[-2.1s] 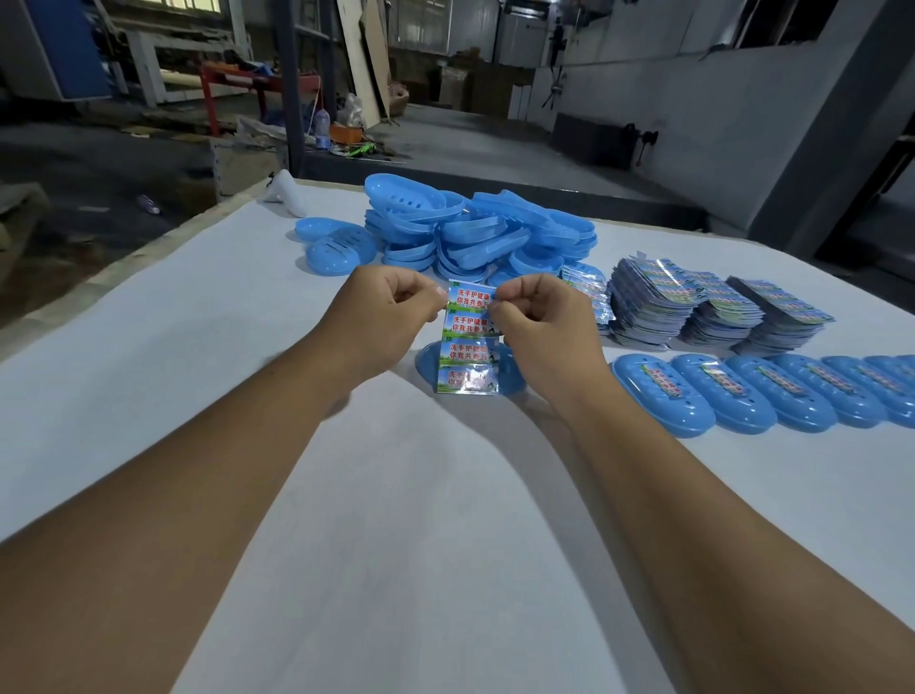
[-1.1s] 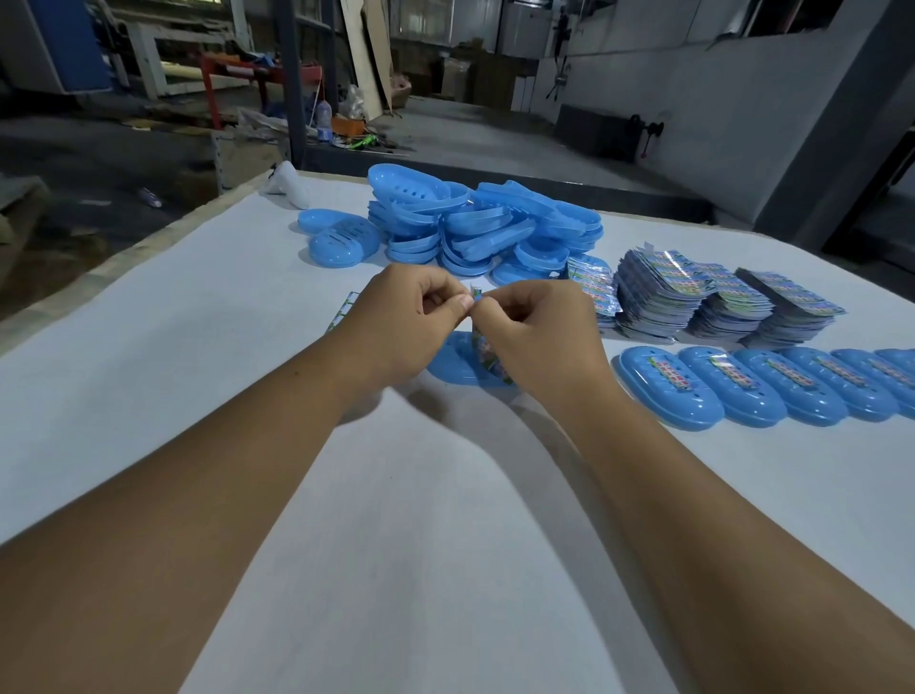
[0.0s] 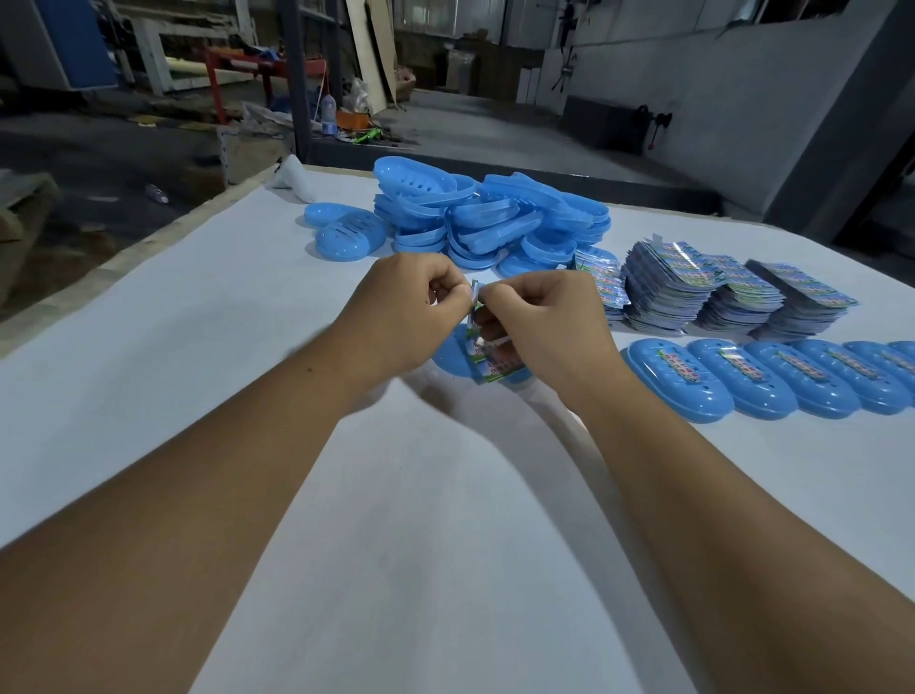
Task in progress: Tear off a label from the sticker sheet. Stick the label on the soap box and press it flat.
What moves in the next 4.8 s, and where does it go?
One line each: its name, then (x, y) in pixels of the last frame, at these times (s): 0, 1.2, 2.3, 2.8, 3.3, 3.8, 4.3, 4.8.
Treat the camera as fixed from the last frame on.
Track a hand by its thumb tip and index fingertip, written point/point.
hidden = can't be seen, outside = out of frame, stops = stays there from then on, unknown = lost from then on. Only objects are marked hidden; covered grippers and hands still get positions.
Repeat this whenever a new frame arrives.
colorful sticker sheet: (483, 341) (376, 345) (351, 322) stops
small colorful label: (476, 296) (497, 297) (482, 295) (486, 288) (490, 311) (491, 333) stops
left hand: (467, 286)/(466, 300) (361, 282)/(344, 297) (485, 291)/(484, 304) (467, 289)/(473, 289) (467, 306)/(459, 327) (474, 316)/(452, 342) (476, 322)/(457, 341) (479, 326)/(458, 338)
right hand: (490, 293)/(477, 311) (517, 297)/(520, 306) (495, 297)/(489, 322) (520, 293)/(512, 315) (512, 298)/(518, 321) (493, 322)/(524, 343) (490, 329)/(522, 345) (491, 330)/(520, 349)

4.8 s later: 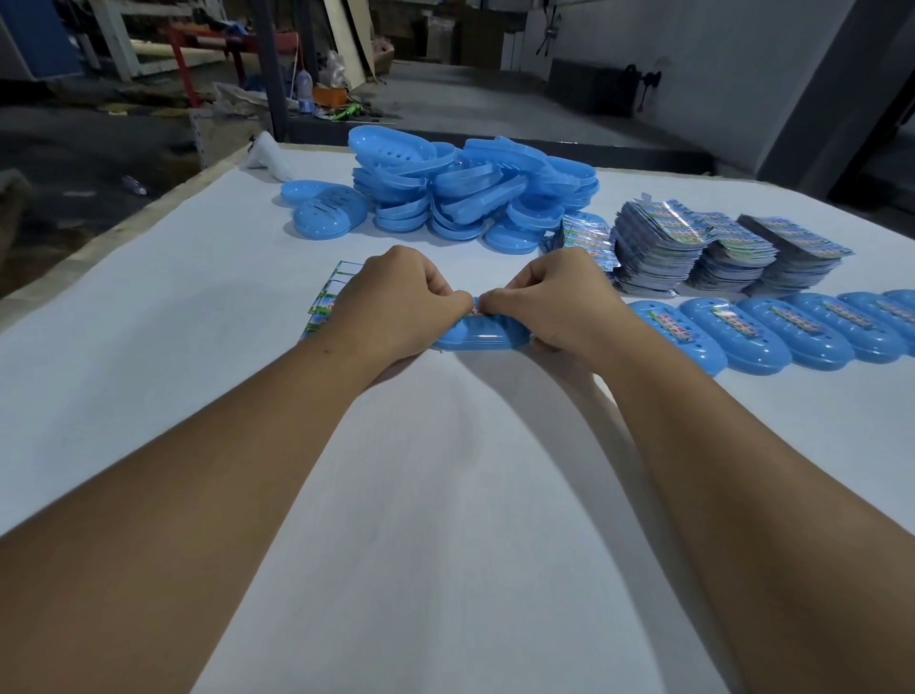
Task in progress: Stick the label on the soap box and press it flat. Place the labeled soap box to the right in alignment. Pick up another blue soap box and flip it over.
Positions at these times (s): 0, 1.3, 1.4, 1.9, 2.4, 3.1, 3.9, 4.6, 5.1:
blue oval soap box: (478, 326) (471, 324) (491, 321) (602, 347) (611, 353) (653, 337) stops
blue oval soap box: (330, 213) (330, 213) (330, 213) (330, 213) (330, 213) (330, 213) (330, 213) (330, 201) (304, 199)
small colorful label: (475, 305) (475, 311) (498, 309) hidden hidden hidden (655, 328) stops
left hand: (465, 296)/(444, 310) (435, 240)/(414, 259) (437, 243)/(414, 259) (443, 265)/(421, 283) (443, 270)/(423, 286) (433, 267)/(415, 283) (319, 232)/(308, 206) (353, 225)/(303, 196) (335, 228)/(279, 200)
right hand: (477, 299)/(507, 317) (444, 339)/(437, 275) (452, 333)/(460, 279) (549, 335)/(583, 313) (570, 324)/(577, 283) (567, 289)/(583, 293) (450, 309)/(451, 306) (445, 293)/(446, 285) (466, 278)/(465, 269)

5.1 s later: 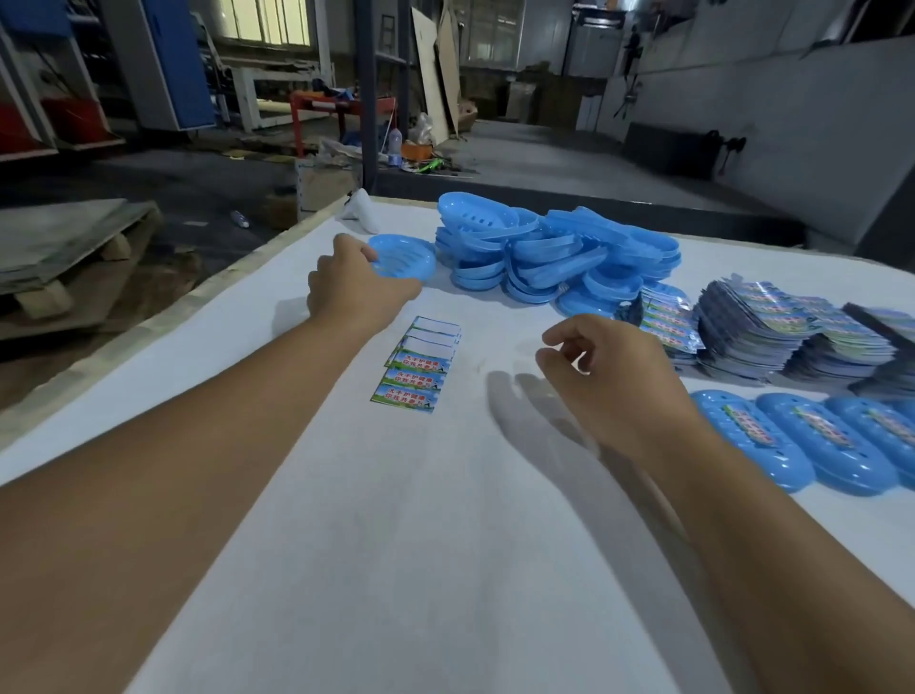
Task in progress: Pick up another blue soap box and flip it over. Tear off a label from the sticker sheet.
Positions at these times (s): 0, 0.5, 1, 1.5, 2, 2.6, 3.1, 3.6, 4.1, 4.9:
colorful sticker sheet: (415, 373) (415, 373) (425, 372) (420, 345) (440, 344) (538, 349) (537, 350) (531, 364) (529, 380) (528, 381)
blue oval soap box: (396, 259) (536, 382) (529, 387) stops
left hand: (419, 286)/(373, 257) (521, 407)/(527, 333) (447, 369)/(405, 331) (419, 354)/(392, 305) (446, 295)/(439, 290) (498, 321)/(494, 285) (504, 320)/(490, 285) (515, 330)/(490, 301) (520, 339)/(505, 315) (519, 340)/(499, 319)
right hand: (544, 350)/(544, 340) (525, 401)/(535, 345) (523, 386)/(533, 335) (523, 378)/(536, 332) (535, 352)/(539, 324) (554, 321)/(582, 314) (551, 319)/(573, 318) (526, 333)/(528, 352) (529, 342)/(529, 366) (535, 346)/(537, 368)

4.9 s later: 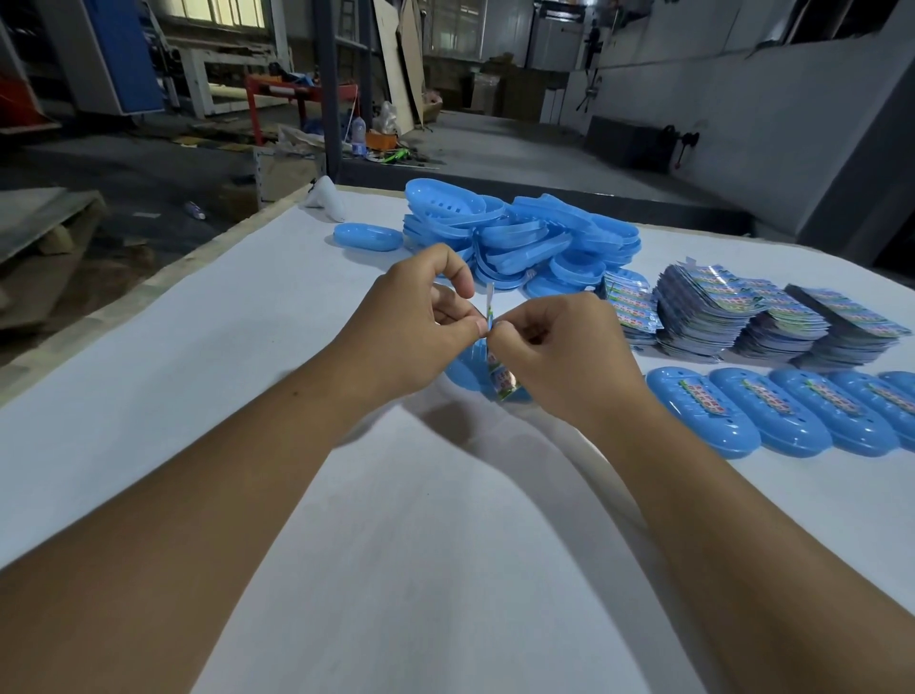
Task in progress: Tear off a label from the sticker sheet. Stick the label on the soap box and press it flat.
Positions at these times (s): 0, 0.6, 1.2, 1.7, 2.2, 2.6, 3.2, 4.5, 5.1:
colorful sticker sheet: (495, 353) (495, 356) (490, 348) (472, 343) (419, 337) (380, 342) (354, 338) stops
small colorful label: hidden hidden (489, 326) (493, 341) (509, 311) (506, 313) (495, 321) (498, 347) (502, 350)
left hand: (487, 321)/(467, 299) (483, 324)/(463, 304) (473, 319)/(455, 297) (447, 300)/(447, 294) (383, 305)/(395, 296) (363, 299)/(352, 295) (502, 317)/(498, 334) (487, 330)/(470, 352) (498, 335)/(473, 348)
right hand: (502, 325)/(504, 348) (502, 324)/(511, 351) (501, 318)/(509, 349) (497, 318)/(496, 344) (525, 307)/(516, 331) (528, 310)/(521, 338) (509, 316)/(523, 345) (510, 342)/(539, 360) (502, 339)/(529, 368)

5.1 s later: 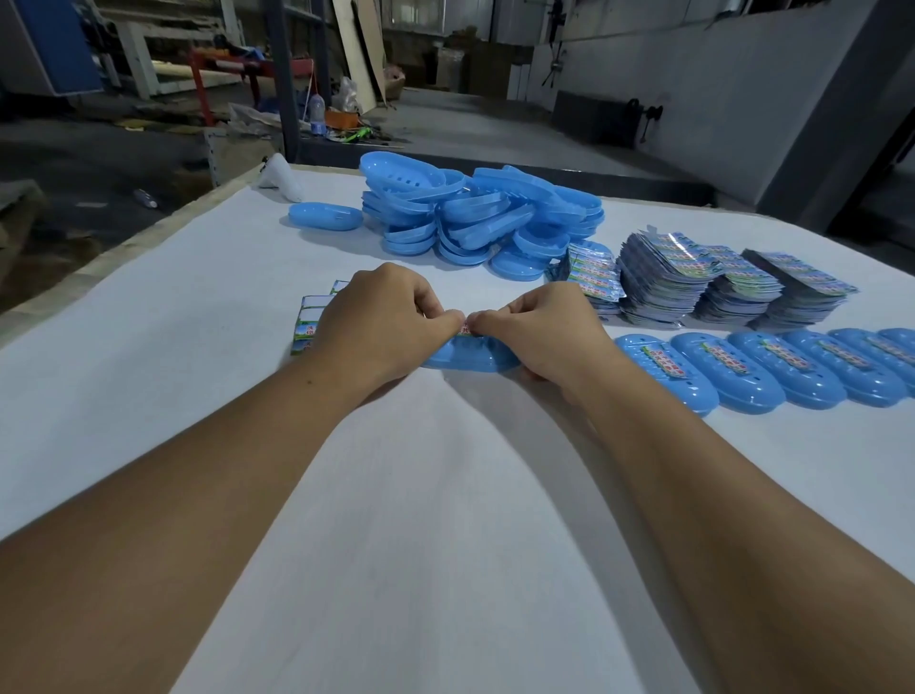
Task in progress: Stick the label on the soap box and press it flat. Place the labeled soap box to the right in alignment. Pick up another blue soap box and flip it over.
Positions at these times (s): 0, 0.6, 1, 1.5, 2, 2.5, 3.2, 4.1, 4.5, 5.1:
blue oval soap box: (466, 348) (466, 348) (466, 348) (462, 343) (513, 321) (594, 385) (654, 391) (663, 373) stops
blue oval soap box: (402, 173) (402, 173) (402, 173) (402, 173) (402, 173) (402, 173) (402, 173) (402, 173) (398, 175) (464, 296)
small colorful label: (466, 326) (465, 327) (461, 326) (464, 328) (521, 313) hidden hidden (658, 361) stops
left hand: (462, 311)/(436, 326) (463, 311)/(435, 320) (463, 310)/(435, 305) (428, 273)/(419, 298) (435, 278)/(424, 295) (432, 279)/(422, 296) (432, 284)/(420, 302) (336, 200)/(375, 151) (360, 171)/(363, 161) (413, 258)/(432, 288)
right hand: (466, 315)/(495, 343) (468, 321)/(497, 344) (460, 317)/(492, 330) (454, 337)/(461, 287) (480, 324)/(503, 261) (543, 368)/(574, 337) (598, 350)/(586, 311) (473, 322)/(475, 305) (475, 319)/(476, 301) (459, 331)/(493, 249)

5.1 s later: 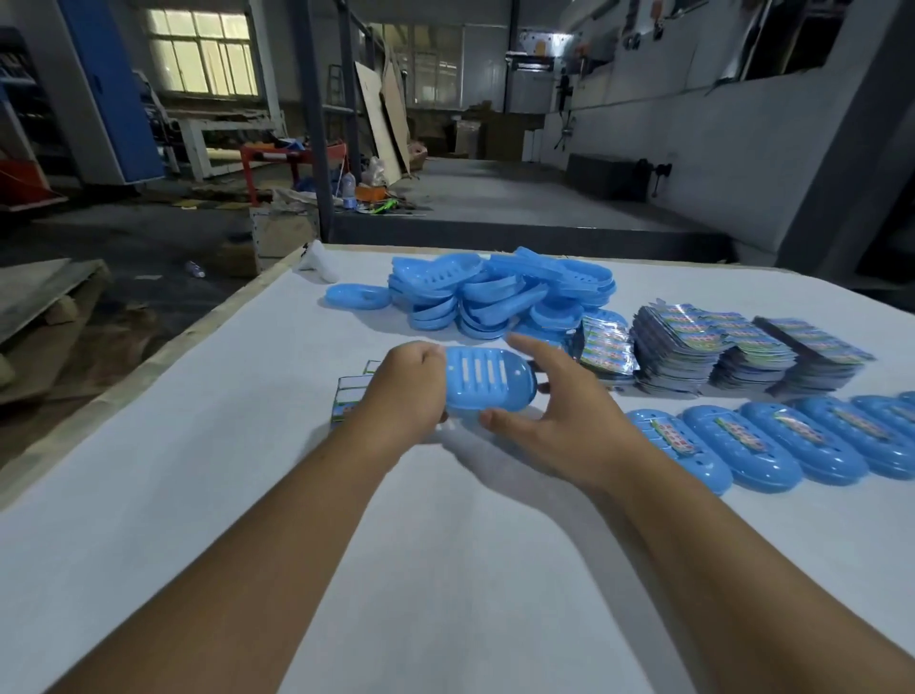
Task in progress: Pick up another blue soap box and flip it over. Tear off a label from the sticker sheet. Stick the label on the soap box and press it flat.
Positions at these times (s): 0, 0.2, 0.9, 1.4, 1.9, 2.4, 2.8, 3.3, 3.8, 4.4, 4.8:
colorful sticker sheet: (349, 399) (349, 399) (367, 395) (428, 360) (482, 367) (483, 369) (482, 374) (482, 378) (446, 375) (386, 403) (360, 399)
blue oval soap box: (483, 379) (484, 394) (486, 419) stops
small colorful label: hidden hidden hidden (430, 370) (482, 375) (483, 378) (485, 386) (484, 394) (493, 381) (492, 384) (488, 391)
left hand: (436, 345)/(454, 370) (442, 353)/(446, 386) (385, 399)/(342, 367) (423, 341)/(403, 315) (452, 358)/(437, 329) (462, 369)/(449, 334) (475, 381)/(466, 347) (478, 383)/(471, 357) (417, 364)/(410, 351) (370, 372)/(354, 365) (487, 383)/(487, 393)
right hand: (479, 414)/(508, 333) (483, 423)/(495, 358) (494, 424)/(501, 361) (494, 379)/(504, 371) (498, 381)/(523, 372) (499, 381)/(512, 378) (486, 377)/(493, 402) (496, 381)/(501, 408) (513, 377)/(518, 398) (513, 381)/(515, 400) (495, 385)/(505, 408)

